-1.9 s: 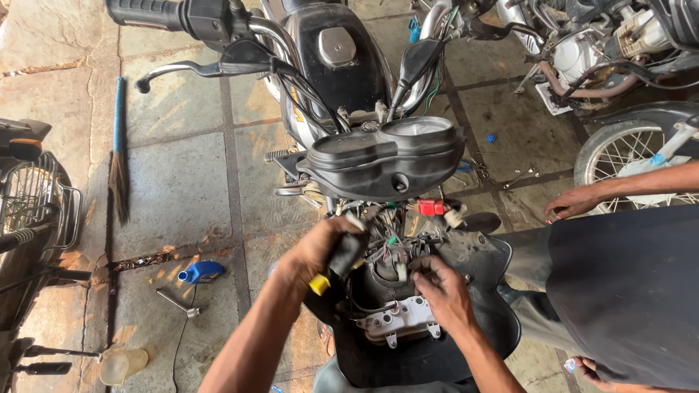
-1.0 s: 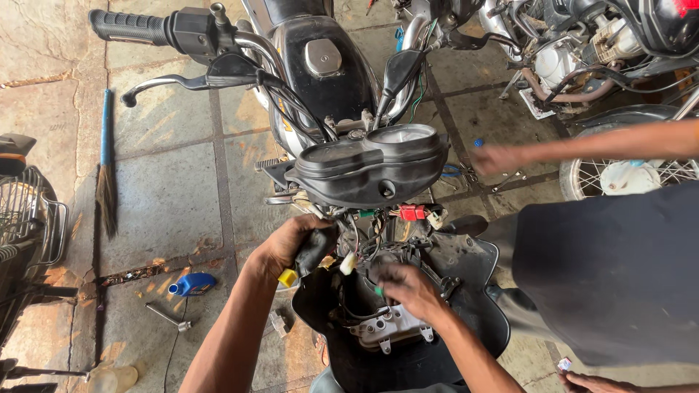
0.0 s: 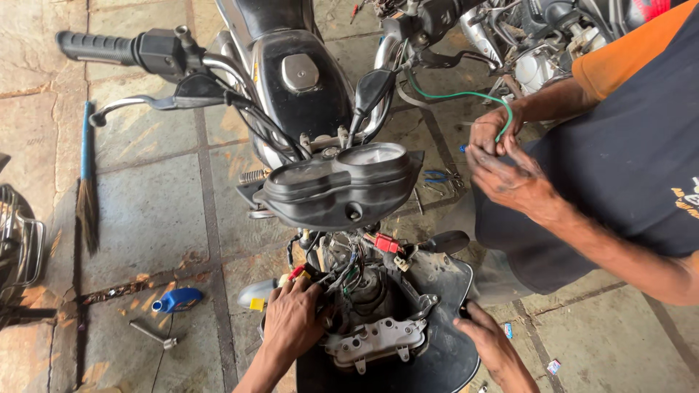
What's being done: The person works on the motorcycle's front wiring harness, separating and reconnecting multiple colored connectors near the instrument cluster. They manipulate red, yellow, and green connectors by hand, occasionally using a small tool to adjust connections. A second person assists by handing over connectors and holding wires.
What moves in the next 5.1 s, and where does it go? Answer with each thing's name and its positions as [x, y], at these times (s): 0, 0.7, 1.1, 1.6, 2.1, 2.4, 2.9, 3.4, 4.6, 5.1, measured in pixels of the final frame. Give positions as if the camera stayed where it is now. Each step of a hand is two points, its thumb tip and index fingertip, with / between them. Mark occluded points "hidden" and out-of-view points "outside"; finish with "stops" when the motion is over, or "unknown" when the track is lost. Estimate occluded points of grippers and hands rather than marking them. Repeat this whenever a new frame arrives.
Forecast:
yellow connector on main harness: [258, 305] [271, 298] [270, 299] [272, 299] [281, 299] [278, 299] [290, 299] [312, 303] [316, 282] [315, 277]
white plug connector: hidden hidden hidden hidden hidden [385, 317] [293, 253] [316, 274] [312, 294] [307, 290]
black-sleeved wiring harness bundle: [311, 284] [316, 282] [317, 282] [318, 283] [320, 283] [323, 279] [295, 270] [312, 256] [310, 255] [310, 249]
left hand: [331, 307]/[321, 292] [333, 313]/[324, 298] [333, 316]/[324, 295] [336, 315]/[327, 295] [345, 314]/[332, 300] [338, 288]/[331, 271] [300, 234]/[311, 238] [302, 230]/[319, 232] [326, 265]/[318, 257] [323, 259]/[320, 241]
right hand: [454, 318]/[447, 295] [447, 259]/[449, 236] [435, 279]/[451, 243] [457, 230]/[470, 206] [407, 281]/[400, 264] [375, 313]/[374, 280] [368, 309]/[372, 288] [331, 295]/[336, 283] [367, 282]/[365, 266] [365, 283]/[366, 276]

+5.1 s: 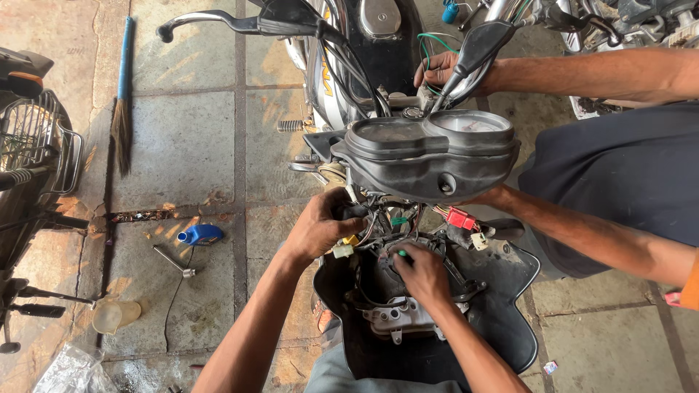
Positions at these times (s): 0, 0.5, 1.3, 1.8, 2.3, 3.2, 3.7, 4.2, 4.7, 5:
yellow connector on main harness: [349, 240] [377, 309] [378, 303] [357, 289] [423, 268] [402, 248] [400, 253] stops
yellow connector on thin black lead: [349, 239] [349, 239] [368, 244] [373, 260] [380, 246] [384, 242] [376, 257] [390, 249] [381, 247] [389, 247]
white plug connector: [343, 251] [387, 274] hidden hidden hidden hidden hidden hidden hidden hidden
small green connector: [402, 253] [483, 291] [451, 287] [428, 284] hidden hidden hidden hidden hidden hidden
black-sleeved wiring harness bundle: [352, 212] [425, 280] [403, 285] [407, 262] [412, 256] hidden hidden hidden hidden hidden
left hand: [364, 224]/[362, 205] [433, 306]/[430, 272] [363, 219]/[356, 225] [365, 237]/[376, 229] [371, 236]/[377, 233] [375, 242]/[376, 231] [402, 259]/[404, 249] [394, 247]/[398, 248] [385, 245]/[383, 234] [385, 245]/[387, 236]
right hand: [394, 254]/[396, 247] [477, 294]/[471, 281] [419, 300]/[411, 267] [367, 300]/[366, 279] [417, 281]/[403, 266] [409, 244]/[397, 259] [405, 245]/[386, 251] [398, 264]/[408, 240] [403, 268]/[411, 251] [406, 265]/[415, 257]

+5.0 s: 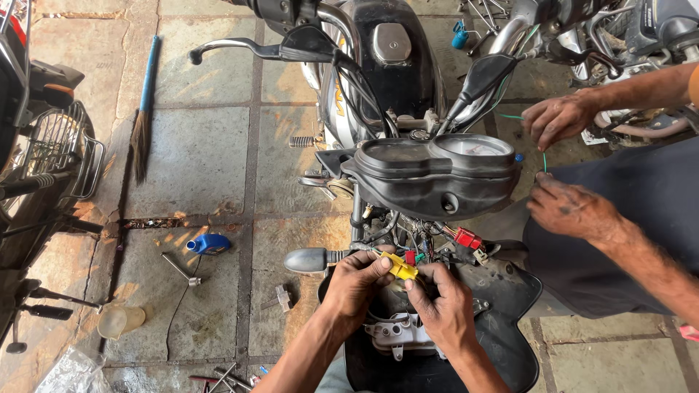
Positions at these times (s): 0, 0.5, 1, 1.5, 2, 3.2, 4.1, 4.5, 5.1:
yellow connector on main harness: [406, 272] [407, 265] [411, 263] [409, 266] [409, 268] [400, 281] [362, 293] [352, 286] [335, 280]
yellow connector on thin black lead: [393, 263] [391, 259] [391, 259] [389, 260] [391, 262] [388, 273] [355, 286] [345, 279] [331, 275]
small green connector: [412, 297] [412, 297] [412, 297] [412, 297] [412, 297] [412, 297] [412, 297] [412, 297] [473, 285]
left hand: [389, 261]/[392, 252] [389, 262]/[391, 251] [387, 260]/[388, 249] [381, 261]/[385, 251] [381, 259]/[388, 252] [394, 280]/[395, 274] [348, 262]/[369, 269] [331, 262]/[346, 271] [335, 290]/[315, 262]
right hand: [409, 282]/[418, 274] [408, 271]/[419, 267] [409, 273]/[416, 266] [408, 274]/[418, 274] [408, 277]/[417, 271] [404, 294]/[410, 287] [433, 305]/[442, 282] [410, 323]/[417, 303] [443, 312]/[433, 311]

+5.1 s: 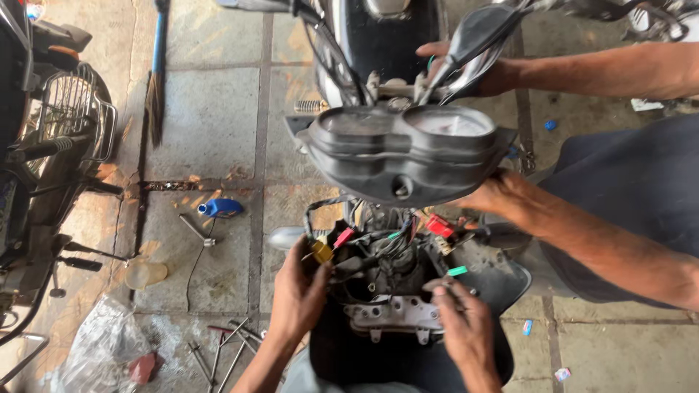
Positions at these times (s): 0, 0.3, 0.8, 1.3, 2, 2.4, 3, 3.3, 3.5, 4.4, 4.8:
yellow connector on main harness: [324, 254] [322, 237] [322, 237] [322, 237] [338, 249] [359, 270] [348, 257] [342, 256] [352, 267] [313, 211] [313, 211]
yellow connector on thin black lead: [319, 249] [318, 230] [318, 230] [318, 230] [335, 244] [350, 261] [341, 249] [338, 252] [333, 243] [311, 203] [311, 203]
white plug connector: hidden hidden hidden hidden [425, 266] [484, 293] [486, 297] [470, 299] [477, 294] [410, 257] [402, 244]
small green connector: [458, 271] [476, 278] [443, 282] [404, 287] stops
black-sleeved wiring harness bundle: [352, 265] [344, 258] [330, 242] stops
cream socket connector on colored wires: [433, 250] [433, 250] [433, 250] [433, 250] [433, 250] [433, 250] [433, 250] [433, 250] [433, 250] [433, 250] [457, 250]
left hand: [325, 263]/[307, 234] [350, 289]/[342, 264] [388, 303]/[398, 299] [392, 293]/[394, 288] [361, 187]/[347, 169] [343, 192]/[353, 203] [341, 196]/[342, 196] [356, 256]/[352, 236] [363, 274]/[362, 256] [418, 269]/[421, 260] [398, 248]/[413, 243]
right hand: [438, 290]/[428, 288] [461, 296]/[457, 288] [442, 320]/[447, 314] [425, 301]/[422, 267] [428, 279]/[418, 277] [480, 305]/[465, 298] [484, 306]/[466, 297] [466, 307]/[450, 300] [471, 303]/[457, 293] [463, 266]/[476, 248] [463, 244]/[465, 231]

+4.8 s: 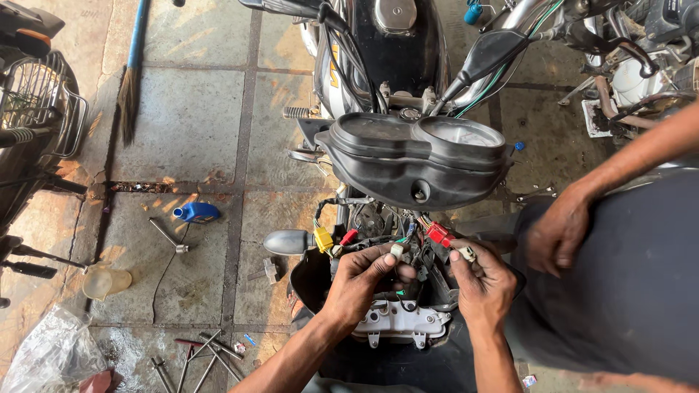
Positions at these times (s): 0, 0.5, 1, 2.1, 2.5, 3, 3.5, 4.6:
white plug connector: [396, 251] [383, 204] [376, 206] [394, 283] [396, 299] [397, 302] [398, 313] [403, 309]
left hand: [393, 255]/[407, 251] [381, 210]/[388, 208] [372, 212]/[379, 207] [388, 290]/[392, 279] [388, 306]/[391, 291] [388, 309]/[394, 295] [392, 326]/[390, 311] [395, 309]/[394, 302]
right hand: [453, 252]/[455, 240] [436, 280]/[437, 273] [394, 310]/[385, 287] [427, 310]/[411, 303] [420, 314]/[408, 300] [419, 317]/[412, 297] [420, 331]/[415, 307] [422, 324]/[415, 304]

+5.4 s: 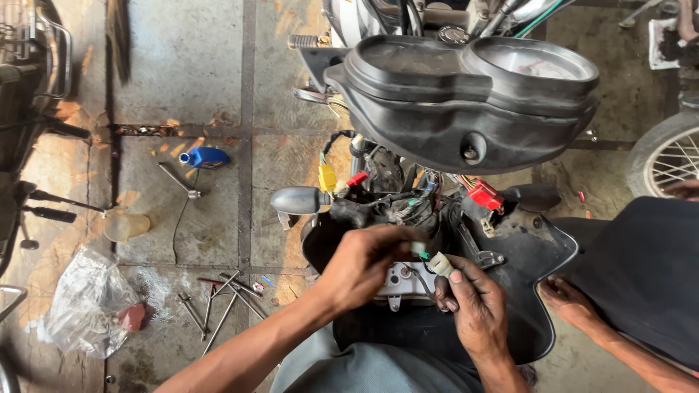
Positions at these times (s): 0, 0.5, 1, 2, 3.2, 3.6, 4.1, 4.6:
white plug connector: [417, 248] [424, 245] [421, 259] [424, 269] [452, 283] [388, 287] [365, 247] [346, 213]
cream socket connector on black lead: [440, 264] [438, 262] [433, 264] [433, 275] [459, 292] [391, 299] hidden hidden
small green connector: [425, 255] [425, 255] [425, 255] [425, 255] [425, 255] [425, 255] [436, 257] [444, 259]
black-sleeved wiring harness bundle: [352, 213] [352, 213] [352, 213] [352, 213] [369, 227] [390, 210] [383, 198] [392, 168]
left hand: [404, 250]/[422, 233] [414, 252]/[423, 231] [413, 258]/[414, 248] [416, 275]/[417, 266] [346, 236]/[342, 220] [416, 230]/[401, 203] [384, 214]/[407, 202] [401, 184]/[399, 171]
right hand: [457, 272]/[439, 259] [452, 268]/[433, 257] [444, 273]/[437, 254] [440, 282]/[432, 261] [468, 302]/[457, 275] [412, 317]/[405, 286] [405, 261]/[404, 247] [428, 256]/[429, 244]

